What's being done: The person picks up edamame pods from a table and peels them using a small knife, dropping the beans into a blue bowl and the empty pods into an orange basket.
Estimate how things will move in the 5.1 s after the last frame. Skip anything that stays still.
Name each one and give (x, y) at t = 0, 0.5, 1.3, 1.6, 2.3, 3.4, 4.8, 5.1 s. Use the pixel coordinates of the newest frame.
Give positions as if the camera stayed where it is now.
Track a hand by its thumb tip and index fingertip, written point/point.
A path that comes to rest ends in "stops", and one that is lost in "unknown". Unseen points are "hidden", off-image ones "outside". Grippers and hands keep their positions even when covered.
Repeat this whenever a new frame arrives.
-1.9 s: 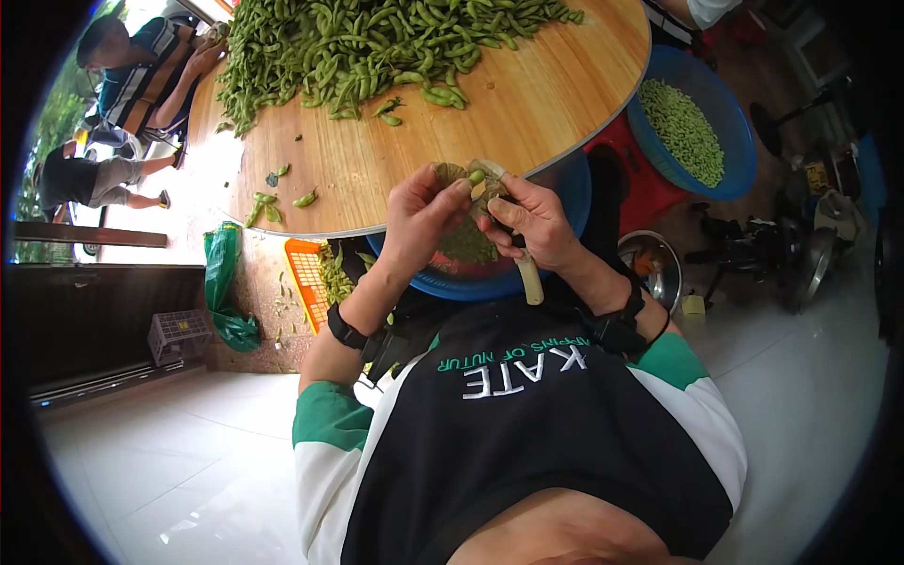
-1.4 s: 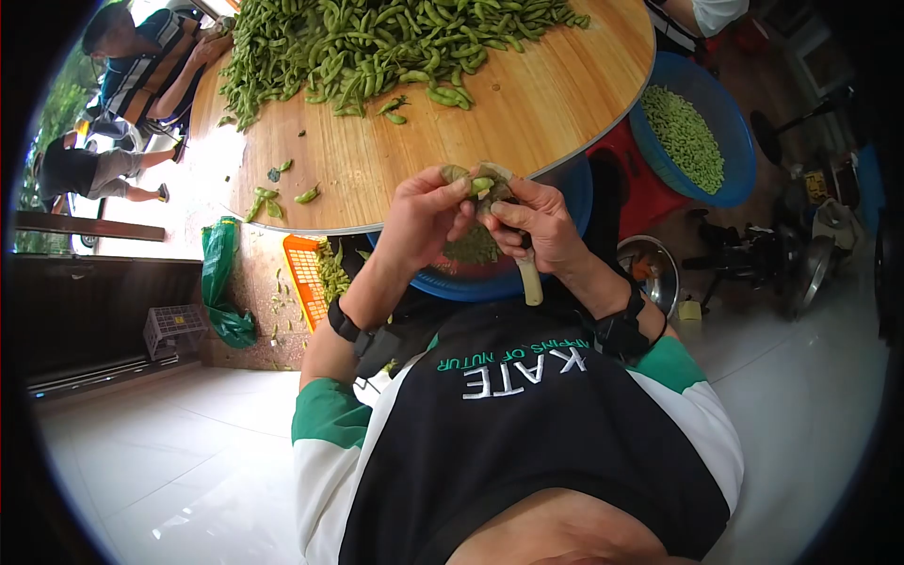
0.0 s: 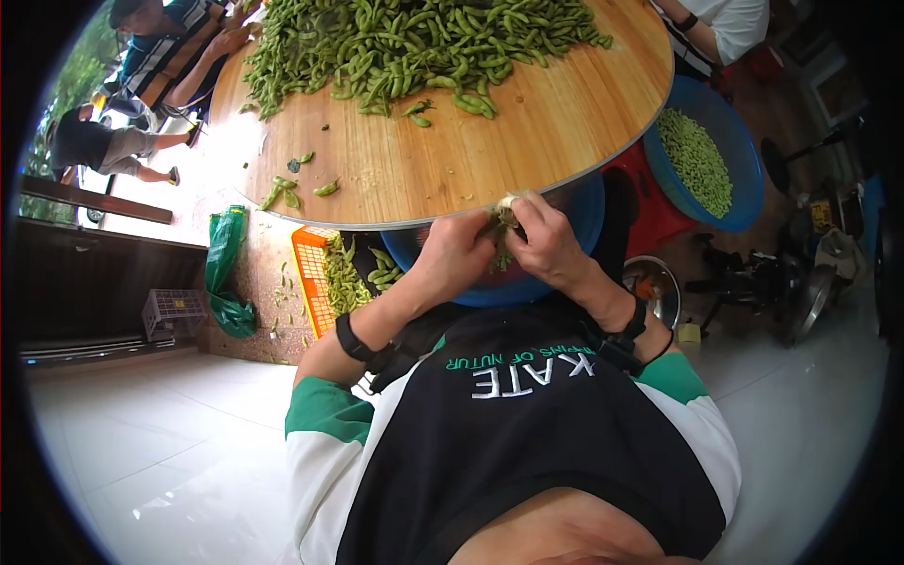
small knife with cream handle: (518, 233) (534, 233) (545, 257) (535, 260) (536, 265) (579, 238) (558, 321) (558, 276)
green edamame pod: (500, 220) (455, 224) hidden hidden hidden hidden hidden hidden
green edamame pod: (420, 121) (420, 121) (426, 118) (491, 177) (491, 201) hidden hidden hidden
green edamame pod: hidden hidden hidden hidden hidden hidden (413, 159) (448, 191)
left hand: (486, 238)/(483, 234) (441, 233)/(447, 241) (422, 124)/(425, 112) (487, 181)/(484, 179) (481, 205)/(483, 196) (343, 258)/(344, 250) (421, 165)/(423, 158) (441, 192)/(451, 182)
right hand: (512, 227)/(511, 209) (514, 230)/(511, 214) (524, 213)/(508, 199) (518, 200)/(501, 181) (506, 220)/(489, 198) (574, 183)/(562, 165) (562, 327)/(546, 321) (550, 292)/(542, 282)

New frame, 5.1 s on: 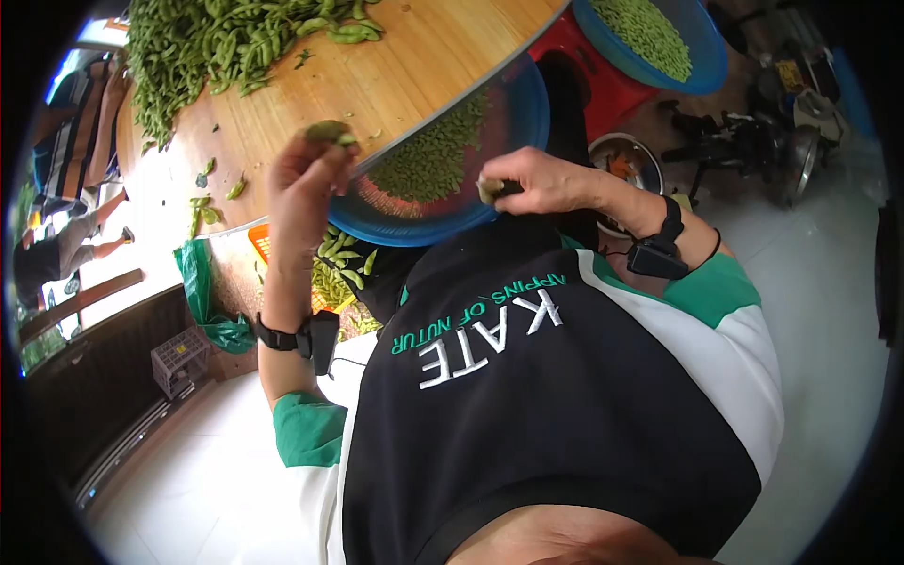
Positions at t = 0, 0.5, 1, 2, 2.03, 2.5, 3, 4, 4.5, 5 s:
small knife with cream handle: (510, 188) (485, 196) (478, 203) (434, 168) (430, 165) (440, 179) (444, 204) (452, 190) (436, 151) (455, 99)
green edamame pod: (343, 140) (398, 123) (397, 131) (390, 175) (391, 184) hidden hidden hidden hidden hidden
green edamame pod: hidden hidden hidden hidden hidden hidden hidden hidden (228, 187) (329, 108)
left hand: (335, 145)/(343, 129) (389, 133)/(393, 130) (386, 137)/(389, 133) (365, 183)/(371, 186) (367, 195)/(374, 196) (312, 175)/(313, 164) (330, 55)/(329, 43) (190, 256)/(190, 259) (229, 195)/(233, 191) (320, 129)/(336, 122)
right hand: (506, 208)/(492, 200) (433, 140)/(401, 122) (423, 157)/(392, 132) (405, 177)/(389, 161) (405, 174)/(390, 159) (409, 173)/(405, 174) (403, 173)/(408, 180) (400, 153)/(411, 161) (390, 83)/(387, 90) (390, 35)/(396, 40)

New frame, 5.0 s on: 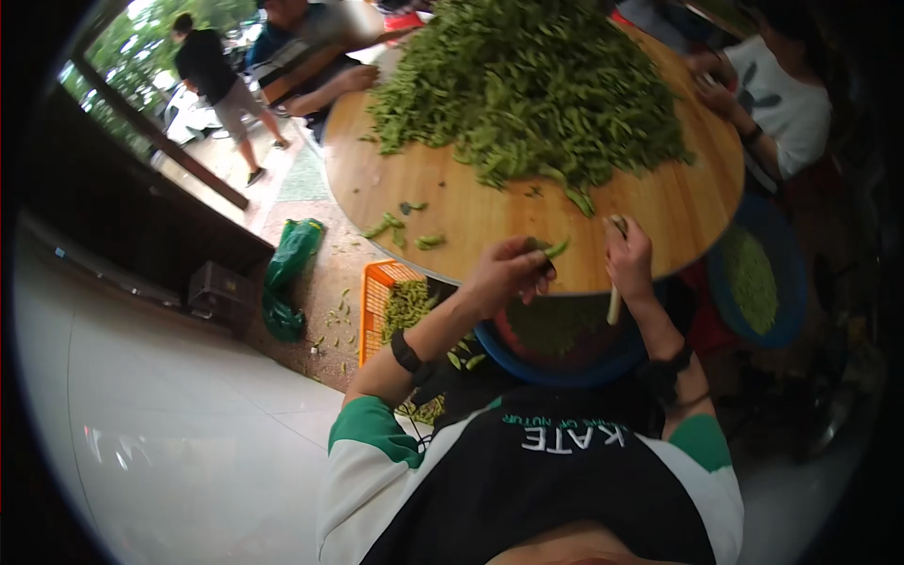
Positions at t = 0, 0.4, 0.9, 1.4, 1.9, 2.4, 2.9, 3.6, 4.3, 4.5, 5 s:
small knife with cream handle: (617, 290) (606, 327) (602, 342) (605, 350) (600, 357) (609, 319) (593, 325) (584, 329) (603, 367) (588, 378) (586, 381)
green edamame pod: (555, 249) (579, 253) (580, 265) (586, 276) (581, 287) (585, 295) (578, 315) hidden hidden hidden hidden
left hand: (543, 257)/(552, 259) (564, 260)/(570, 259) (569, 273)/(572, 268) (567, 283)/(575, 278) (570, 287)/(563, 294) (569, 313)/(557, 313) (562, 333)/(564, 326) (478, 227)/(479, 205) (412, 199)/(420, 188) (550, 157)/(547, 140) (525, 177)/(531, 158)
right hand: (605, 225)/(605, 229) (597, 272)/(583, 257) (592, 289)/(574, 266) (599, 293)/(580, 278) (595, 301)/(575, 283) (588, 308)/(595, 282) (584, 318)/(588, 300) (571, 326)/(569, 320) (590, 316)/(583, 323) (571, 335)/(564, 339) (572, 338)/(561, 339)

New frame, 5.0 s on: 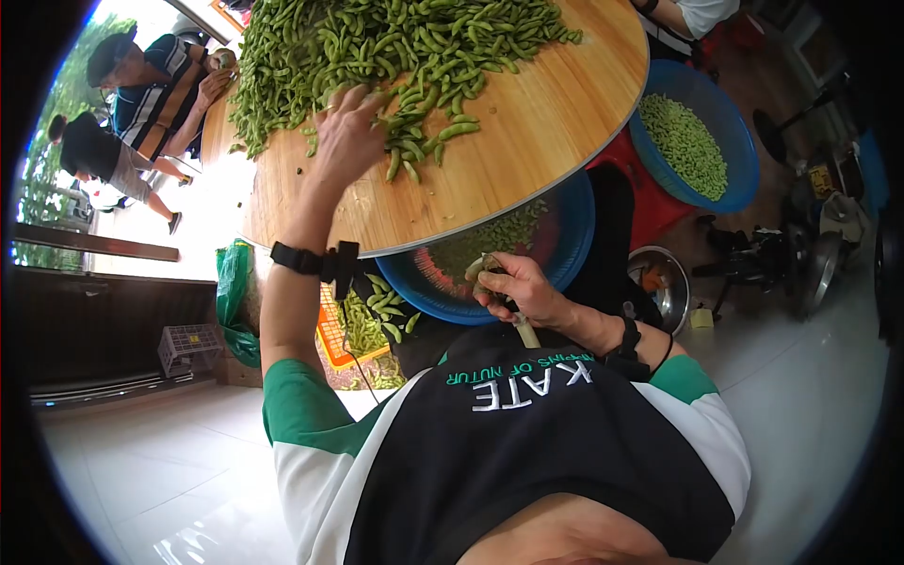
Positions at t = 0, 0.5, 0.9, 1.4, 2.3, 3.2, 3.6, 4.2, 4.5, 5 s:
small knife with cream handle: (518, 316) (530, 295) (526, 283) (513, 288) (516, 305) (500, 256) (500, 261) (509, 255) (503, 259) (511, 255)
green edamame pod: (458, 130) (472, 136) (483, 194) (471, 210) (470, 222) (479, 246) (477, 251) (479, 261) hidden hidden
left hand: (378, 121)/(377, 99) (468, 142)/(467, 134) (467, 205)/(475, 205) (453, 220)/(458, 218) (461, 251)/(454, 224) (475, 266)/(470, 258) (478, 260)/(479, 255) (463, 270)/(460, 256) (361, 248)/(353, 240) (316, 165)/(320, 167)
right hand: (485, 275)/(474, 279) (509, 236)/(489, 220) (504, 220)/(481, 218) (488, 224)/(462, 218) (497, 232)/(470, 223) (488, 256)/(482, 234) (487, 255)/(484, 241) (499, 249)/(498, 239) (480, 260)/(486, 250) (485, 258)/(491, 251)

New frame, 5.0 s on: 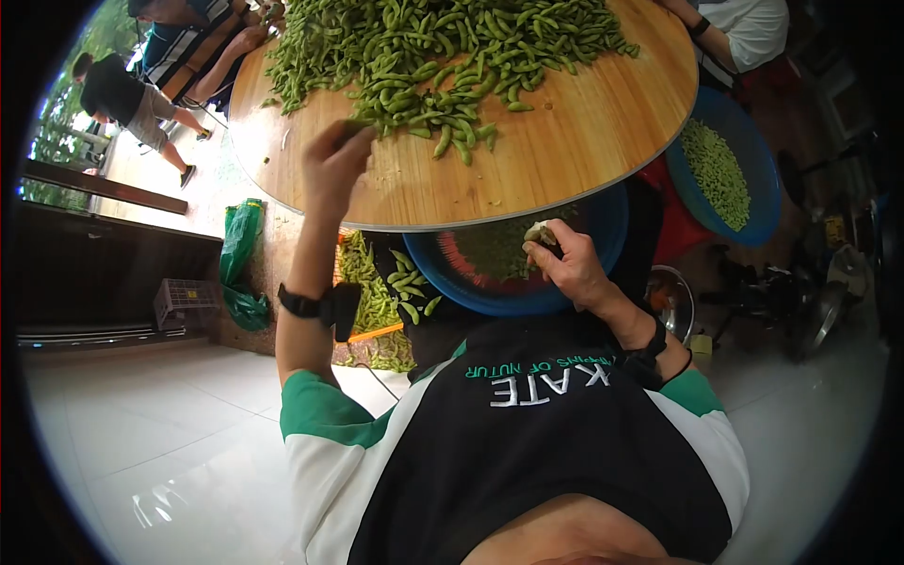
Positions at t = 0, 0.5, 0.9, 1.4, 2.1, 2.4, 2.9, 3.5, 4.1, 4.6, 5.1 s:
small knife with cream handle: (554, 251) (547, 276) (535, 270) (558, 288) (558, 296) (558, 298) (563, 301) (554, 295) (561, 220) (546, 230) (545, 245)
green edamame pod: (366, 126) (349, 173) (482, 214) (497, 245) (515, 225) (513, 225) (516, 234) (519, 209) (530, 201) (523, 215) hidden
left hand: (370, 127)/(373, 130) (337, 184)/(345, 177) (465, 233)/(467, 228) (424, 268)/(431, 243) (498, 228)/(504, 229) (496, 227)/(500, 224) (498, 226)/(511, 231) (509, 224)/(501, 224) (519, 207)/(519, 213) (508, 226)/(507, 225) (408, 233)/(406, 222)
right hand: (528, 251)/(534, 244) (512, 241)/(508, 240) (503, 214)/(500, 222) (512, 244)/(513, 248) (534, 238)/(508, 224) (533, 245)/(506, 230) (537, 245)/(514, 235) (535, 228)/(515, 216) (534, 214)/(544, 178) (535, 221)/(539, 193) (538, 246)/(529, 233)

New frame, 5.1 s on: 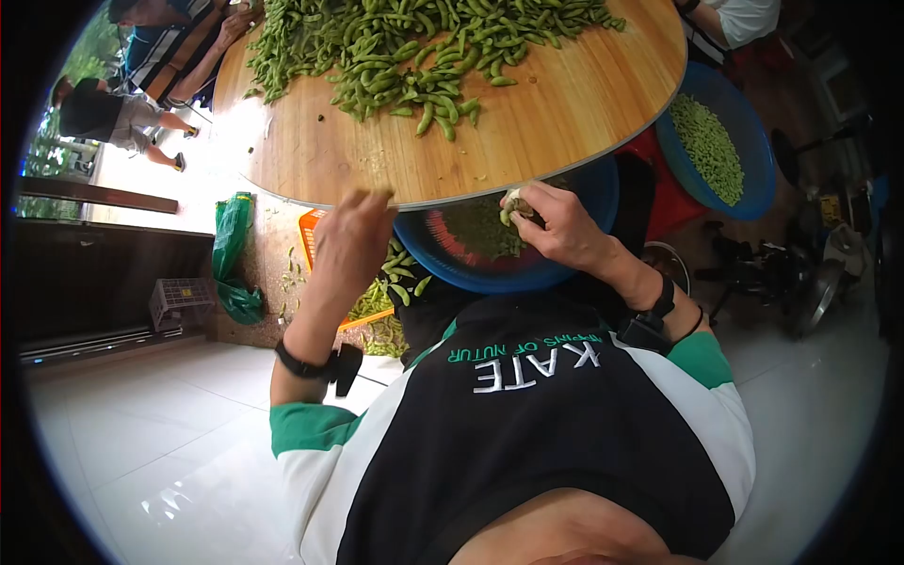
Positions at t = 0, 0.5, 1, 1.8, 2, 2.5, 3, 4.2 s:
small knife with cream handle: (533, 218) (544, 241) (541, 248) (546, 256) (545, 262) (539, 250) (542, 233) (557, 249)
green edamame pod: (425, 119) (430, 136) (486, 166) (498, 170) (497, 170) (496, 184) (497, 187) hidden
left hand: (391, 211)/(389, 200) (436, 142)/(430, 137) (481, 182)/(479, 170) (480, 193)/(479, 184) (485, 191)/(471, 188) (479, 160)/(488, 164) (491, 189)/(500, 181) (369, 220)/(377, 203)
right hand: (525, 219)/(515, 205) (512, 184)/(491, 165) (510, 190)/(483, 171) (519, 185)/(499, 179) (520, 188)/(503, 184) (516, 190)/(496, 179) (509, 211)/(494, 181) (525, 203)/(504, 182)

